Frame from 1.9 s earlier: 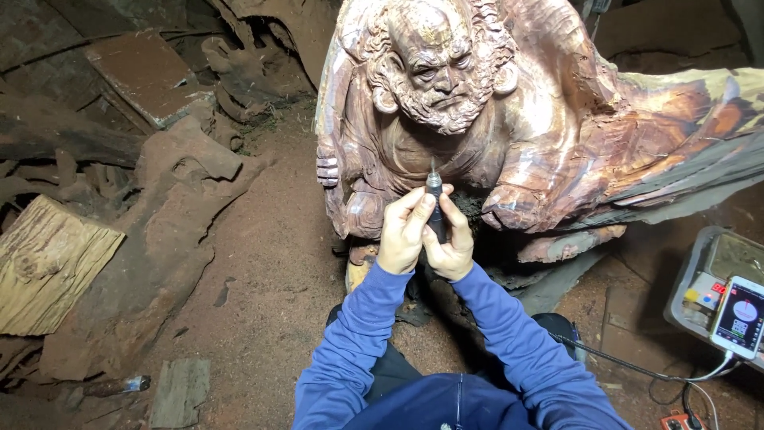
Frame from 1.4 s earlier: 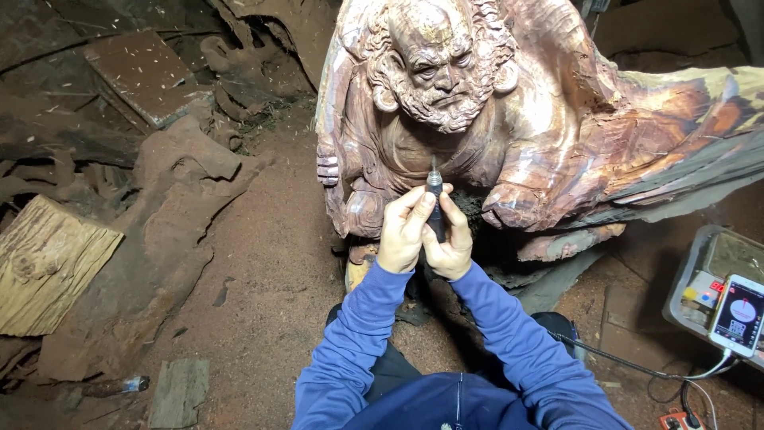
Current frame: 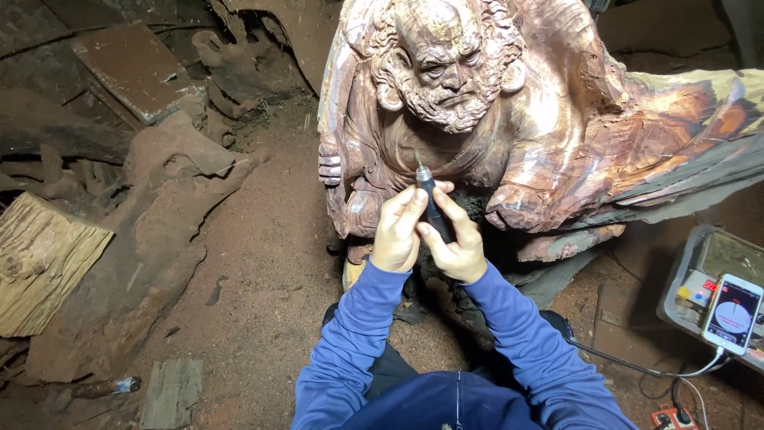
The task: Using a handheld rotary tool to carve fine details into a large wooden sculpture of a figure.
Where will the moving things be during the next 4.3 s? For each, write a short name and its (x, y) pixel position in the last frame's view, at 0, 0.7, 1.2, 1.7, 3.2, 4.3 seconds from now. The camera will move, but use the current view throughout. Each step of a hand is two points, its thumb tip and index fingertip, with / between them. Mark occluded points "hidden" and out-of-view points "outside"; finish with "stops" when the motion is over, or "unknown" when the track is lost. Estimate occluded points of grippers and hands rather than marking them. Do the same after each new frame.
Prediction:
black handheld rotary carving tool: (432, 205) (424, 202) (425, 204) (448, 206) (454, 200) (448, 184)
left hand: (422, 187)/(444, 183) (413, 184)/(437, 178) (415, 184)/(438, 179) (444, 191)/(456, 181) (459, 184)/(466, 177) (459, 161)/(467, 162)
right hand: (423, 225)/(440, 190) (417, 222)/(428, 186) (419, 223)/(431, 187) (437, 222)/(463, 193) (431, 221)/(467, 183) (423, 208)/(475, 170)

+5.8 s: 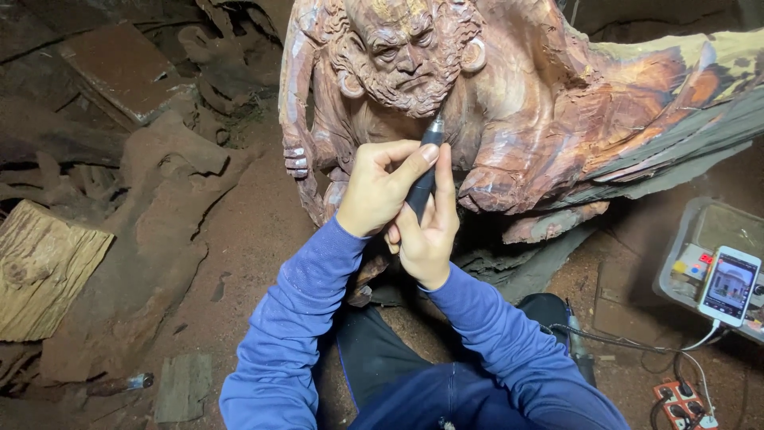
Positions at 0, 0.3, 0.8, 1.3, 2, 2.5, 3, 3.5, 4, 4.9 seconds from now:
black handheld rotary carving tool: (424, 174) (424, 179) (422, 175) (420, 180) (416, 190) (417, 169) (411, 188) (398, 213) (407, 179) (403, 192)
left hand: (430, 149)/(439, 148) (431, 158)/(441, 155) (429, 151)/(437, 148) (428, 156)/(436, 153) (428, 158)/(438, 159) (428, 139)/(436, 143) (421, 157)/(430, 160) (408, 185)/(418, 185) (417, 139)/(421, 150) (411, 161)/(418, 160)
right hand: (402, 201)/(450, 156) (401, 205)/(448, 162) (399, 201)/(449, 157) (398, 204)/(445, 163) (391, 216)/(439, 169) (392, 204)/(440, 157) (386, 211)/(434, 168) (376, 240)/(372, 226) (373, 211)/(370, 198) (367, 214)/(367, 200)

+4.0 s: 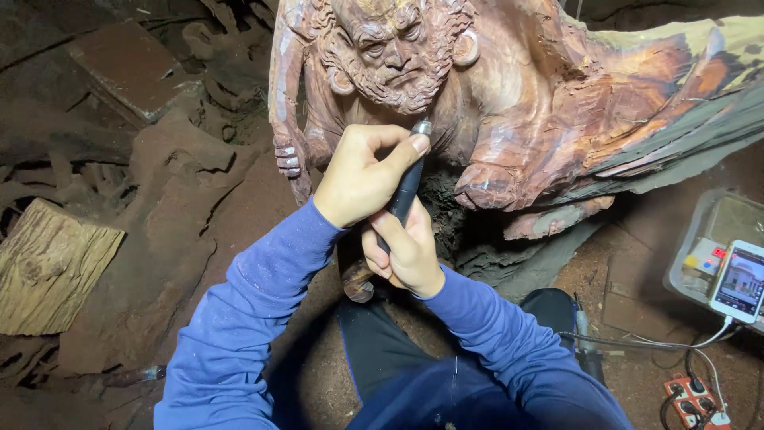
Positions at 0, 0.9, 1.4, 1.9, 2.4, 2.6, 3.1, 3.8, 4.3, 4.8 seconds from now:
black handheld rotary carving tool: (409, 179) (406, 192) (411, 178) (410, 183) (409, 189) (408, 190) (406, 193) (404, 191) (401, 194) (398, 194)
left hand: (419, 138)/(424, 149) (413, 160)/(421, 159) (418, 139)/(425, 143) (417, 148)/(425, 148) (414, 155)/(423, 152) (413, 156)/(422, 154) (411, 163)/(420, 160) (410, 163)/(419, 159) (406, 167)/(415, 164) (405, 169)/(414, 164)
right hand: (375, 213)/(372, 199) (370, 215)/(370, 200) (375, 207)/(374, 194) (373, 212)/(373, 198) (370, 210)/(375, 194) (370, 210)/(376, 194) (366, 216)/(373, 199) (364, 215)/(371, 197) (360, 218)/(366, 200) (357, 219)/(364, 201)

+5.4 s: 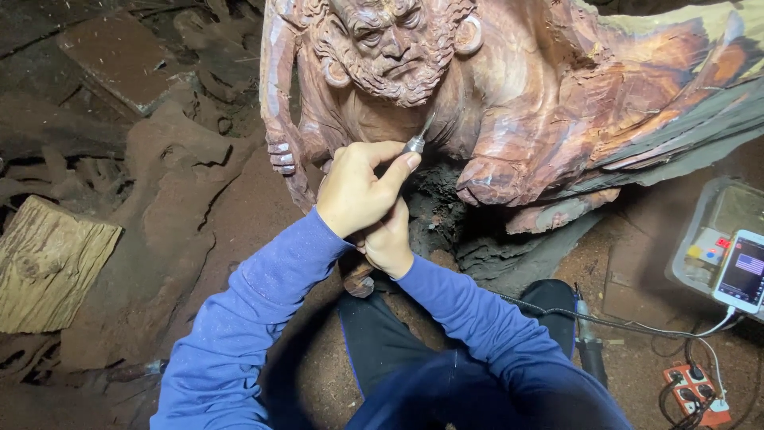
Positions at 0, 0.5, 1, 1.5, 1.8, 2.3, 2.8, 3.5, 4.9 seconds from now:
black handheld rotary carving tool: (400, 185) (399, 186) (396, 186) (395, 186) (395, 188) (390, 187) (385, 191) (402, 191) (408, 189)
left hand: (410, 157)/(418, 150) (407, 160)/(417, 153) (407, 161)/(415, 154) (406, 163)/(414, 158) (403, 164)/(411, 160) (400, 167)/(406, 168) (394, 173)/(399, 177) (399, 171)/(411, 163) (411, 166)/(419, 157)
right hand: (357, 212)/(365, 196) (355, 209)/(363, 196) (353, 209)/(360, 198) (350, 212)/(355, 203) (349, 214)/(354, 208) (345, 216)/(350, 213) (341, 220)/(348, 220) (397, 204)/(382, 206) (401, 197)/(389, 203)

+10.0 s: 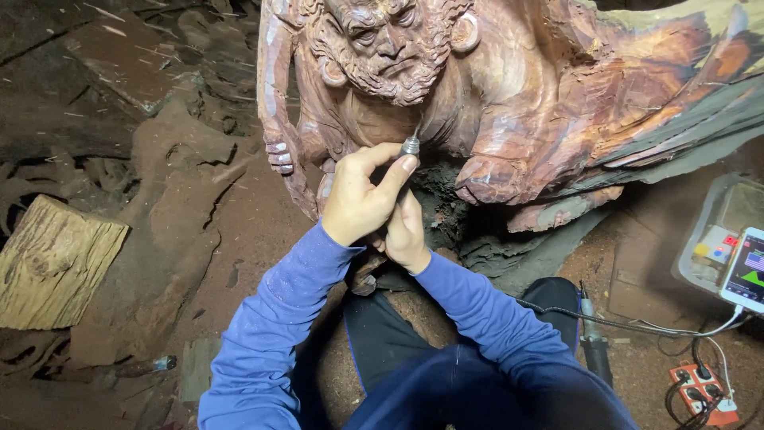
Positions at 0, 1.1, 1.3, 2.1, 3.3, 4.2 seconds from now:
black handheld rotary carving tool: (403, 184) (404, 184) (396, 183) (415, 180) (409, 184) (414, 278)
left hand: (410, 157)/(415, 155) (411, 155)/(419, 151) (401, 149)/(414, 151) (424, 143)/(431, 143) (411, 152)/(420, 151) (409, 255)/(426, 255)
right hand: (394, 197)/(377, 201) (399, 193)/(380, 198) (392, 193)/(377, 201) (416, 194)/(392, 200) (414, 202)/(398, 216) (473, 365)/(463, 340)

